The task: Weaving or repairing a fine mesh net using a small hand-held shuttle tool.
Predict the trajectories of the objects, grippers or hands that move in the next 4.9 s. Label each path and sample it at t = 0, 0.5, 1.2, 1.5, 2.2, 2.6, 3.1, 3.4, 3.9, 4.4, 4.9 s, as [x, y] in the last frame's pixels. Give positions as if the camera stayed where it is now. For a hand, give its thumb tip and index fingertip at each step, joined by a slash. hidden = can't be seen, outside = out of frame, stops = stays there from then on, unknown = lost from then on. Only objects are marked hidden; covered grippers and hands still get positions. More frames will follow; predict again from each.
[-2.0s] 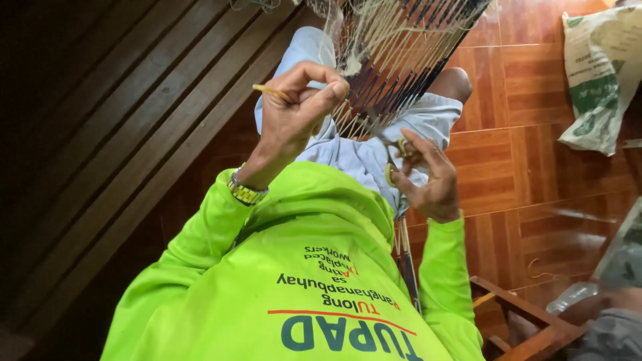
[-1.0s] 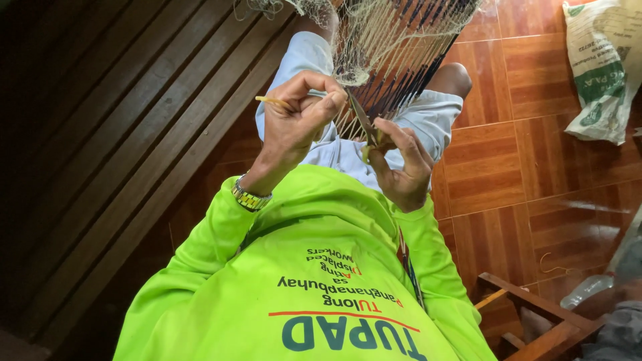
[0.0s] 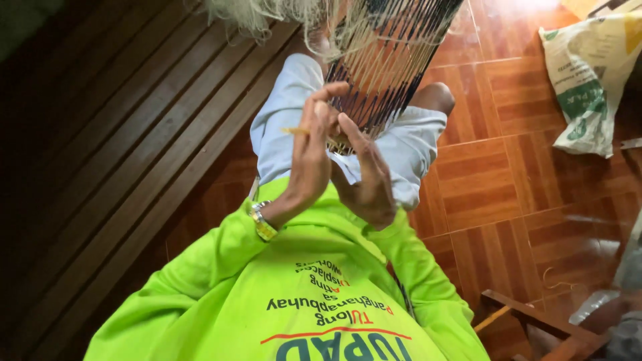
thin yellow netting shuttle: [306, 132] [374, 149] [394, 183] [392, 131] [401, 119] [400, 121] [399, 120] [397, 118] [401, 112] stops
fine white mesh net: [296, 12] [296, 12] [299, 5] outside outside outside outside outside outside outside outside
left hand: [322, 106]/[345, 83] [321, 135]/[308, 102] [299, 26]/[330, 19] [306, 72]/[315, 78] [284, 94]/[291, 94] [297, 101]/[297, 105] [288, 96]/[296, 113] [289, 99]/[296, 115] [302, 102]/[302, 109] [281, 91]/[298, 107] [299, 102]/[304, 109]
right hand: [327, 158]/[347, 115] [366, 151]/[355, 133] [368, 164]/[364, 158] [372, 122]/[340, 124] [393, 106]/[379, 103] [388, 108]/[377, 109] [385, 108]/[374, 109] [382, 108]/[371, 109] [386, 106]/[379, 106] [386, 100]/[378, 98] [384, 97]/[377, 96]

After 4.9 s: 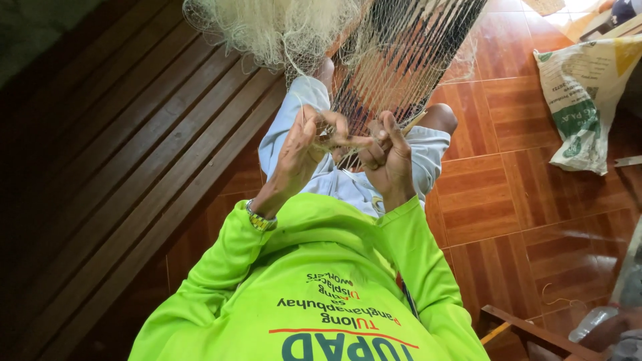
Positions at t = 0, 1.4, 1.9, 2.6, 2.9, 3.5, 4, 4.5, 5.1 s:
thin yellow netting shuttle: [408, 128] [409, 128] [408, 138] [484, 174] [477, 167] [495, 156] [535, 108] [535, 53] [469, 42]
fine white mesh net: [297, 28] [294, 32] [291, 35] [302, 46] [295, 45] [297, 45] [299, 42] [294, 40] [295, 38]
left hand: [311, 122]/[315, 129] [305, 115]/[315, 125] [309, 121]/[316, 126] [319, 128]/[322, 133] [315, 129]/[317, 136] [311, 125]/[306, 136] [310, 122]/[305, 133] [329, 127]/[306, 131] [326, 136]/[305, 133]
right hand: [390, 117]/[383, 116] [388, 117]/[383, 118] [406, 138]/[371, 131] [469, 175]/[463, 154] [452, 211]/[456, 164] [472, 168]/[491, 142] [518, 117]/[514, 106] [515, 69]/[517, 46] [493, 16]/[493, 32]

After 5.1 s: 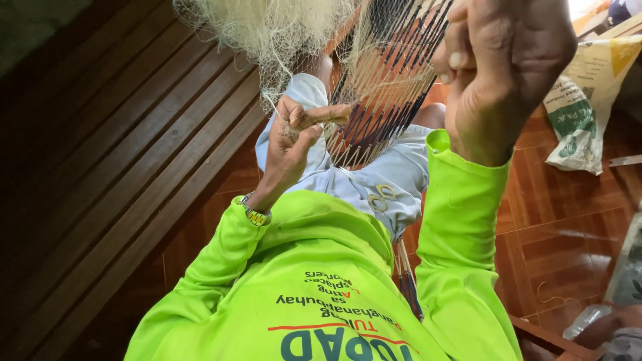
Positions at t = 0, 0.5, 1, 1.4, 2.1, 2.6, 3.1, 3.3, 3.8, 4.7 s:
thin yellow netting shuttle: [462, 27] [407, 18] [402, 13] [383, 12] [394, 16] [399, 25] [494, 36] [531, 41] [369, 152] [346, 112]
fine white mesh net: [288, 27] [291, 23] [292, 23] [291, 21] [291, 21] [290, 24] [284, 25] [283, 33] [282, 27] [278, 11]
left hand: [320, 128]/[299, 124] [318, 132]/[296, 125] [316, 124]/[297, 124] [318, 121]/[298, 124] [317, 109]/[297, 121] [315, 109]/[297, 121] [303, 110]/[285, 119] [320, 117]/[292, 119] [299, 98]/[288, 118] [304, 97]/[301, 126]
right hand: outside/[486, 17] outside/[390, 12] outside outside outside outside/[378, 4] [492, 14]/[487, 22] [519, 54]/[523, 32] [376, 159]/[362, 148] [350, 117]/[338, 108]

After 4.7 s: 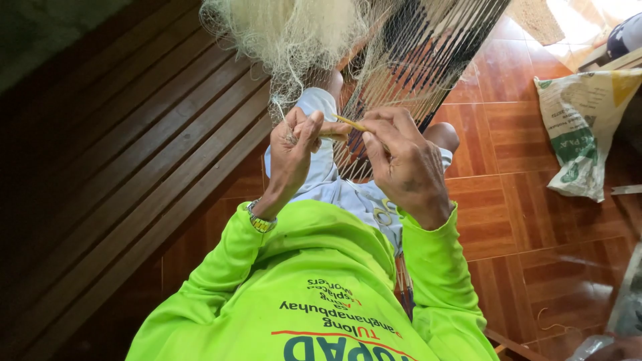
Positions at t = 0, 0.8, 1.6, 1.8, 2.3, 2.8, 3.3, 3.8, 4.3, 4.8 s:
thin yellow netting shuttle: [362, 128] [357, 130] [353, 130] [356, 130] [344, 138] [366, 132] [389, 176] [354, 144] [361, 130] [359, 131]
fine white mesh net: [306, 33] [299, 36] [298, 31] [298, 28] [298, 29] [294, 34] [298, 33] [296, 32] stops
left hand: [323, 113]/[318, 139] [320, 112]/[312, 139] [324, 114]/[308, 142] [324, 119]/[308, 144] [325, 123]/[309, 146] [319, 114]/[307, 142] [318, 115]/[310, 142] [321, 117]/[305, 148] [326, 112]/[308, 153] [327, 109]/[311, 152]
right hand: [365, 134]/[354, 125] [364, 135]/[354, 123] [361, 128]/[352, 122] [357, 131]/[355, 124] [350, 142]/[351, 123] [379, 137]/[368, 129] [379, 173]/[365, 175] [368, 145]/[355, 140] [374, 134]/[359, 127] [372, 134]/[358, 129]

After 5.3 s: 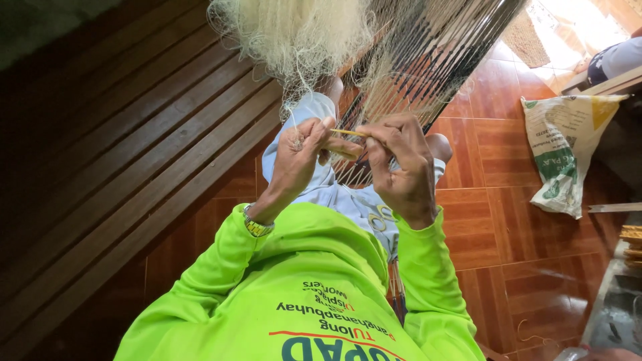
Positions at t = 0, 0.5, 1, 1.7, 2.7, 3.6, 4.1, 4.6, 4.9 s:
thin yellow netting shuttle: [357, 134] [331, 139] [310, 240] [280, 217] [293, 237] [354, 185] [378, 131] [378, 129] [371, 132]
fine white mesh net: [309, 37] [312, 39] [319, 46] [337, 44] [331, 42] [324, 35] stops
left hand: [336, 118]/[321, 155] [334, 138]/[329, 160] [342, 134]/[341, 154] [367, 130]/[363, 145] [335, 128]/[342, 139] [338, 130]/[337, 147] [355, 136]/[355, 159] stops
right hand: [371, 134]/[357, 125] [343, 140]/[338, 129] [308, 249]/[300, 239] [280, 219]/[270, 211] [290, 229]/[283, 220] [366, 185]/[357, 186] [401, 132]/[388, 132] [399, 131]/[389, 132] [391, 128]/[381, 130]

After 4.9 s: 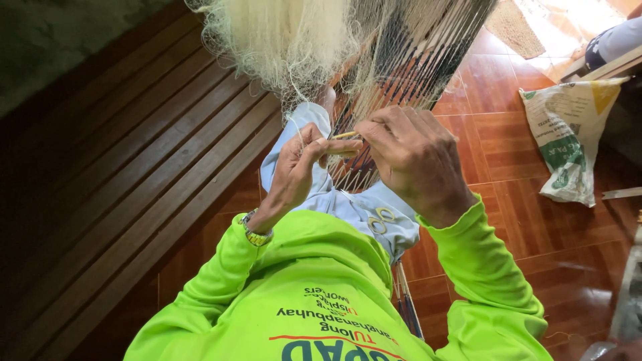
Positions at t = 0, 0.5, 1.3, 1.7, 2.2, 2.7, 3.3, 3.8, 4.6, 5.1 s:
thin yellow netting shuttle: [353, 133] [331, 150] [379, 212] [363, 199] [356, 192] [338, 199] [356, 191] [343, 200] [337, 200] [372, 180]
left hand: [338, 140]/[339, 161] [325, 144]/[330, 159] [330, 139]/[334, 157] [339, 141]/[335, 158] [333, 139]/[333, 156] [333, 141]/[333, 159] [314, 141]/[318, 147] [317, 146]/[316, 150] [315, 148]/[314, 151] [319, 153]/[317, 154]
right hand: [372, 128]/[363, 130] [338, 157]/[324, 133] [399, 218]/[389, 202] [373, 174]/[358, 169] [346, 198]/[332, 188] [326, 196]/[315, 191] [342, 188]/[329, 181] [329, 197]/[317, 187] [327, 195]/[315, 184] [373, 186]/[360, 153]

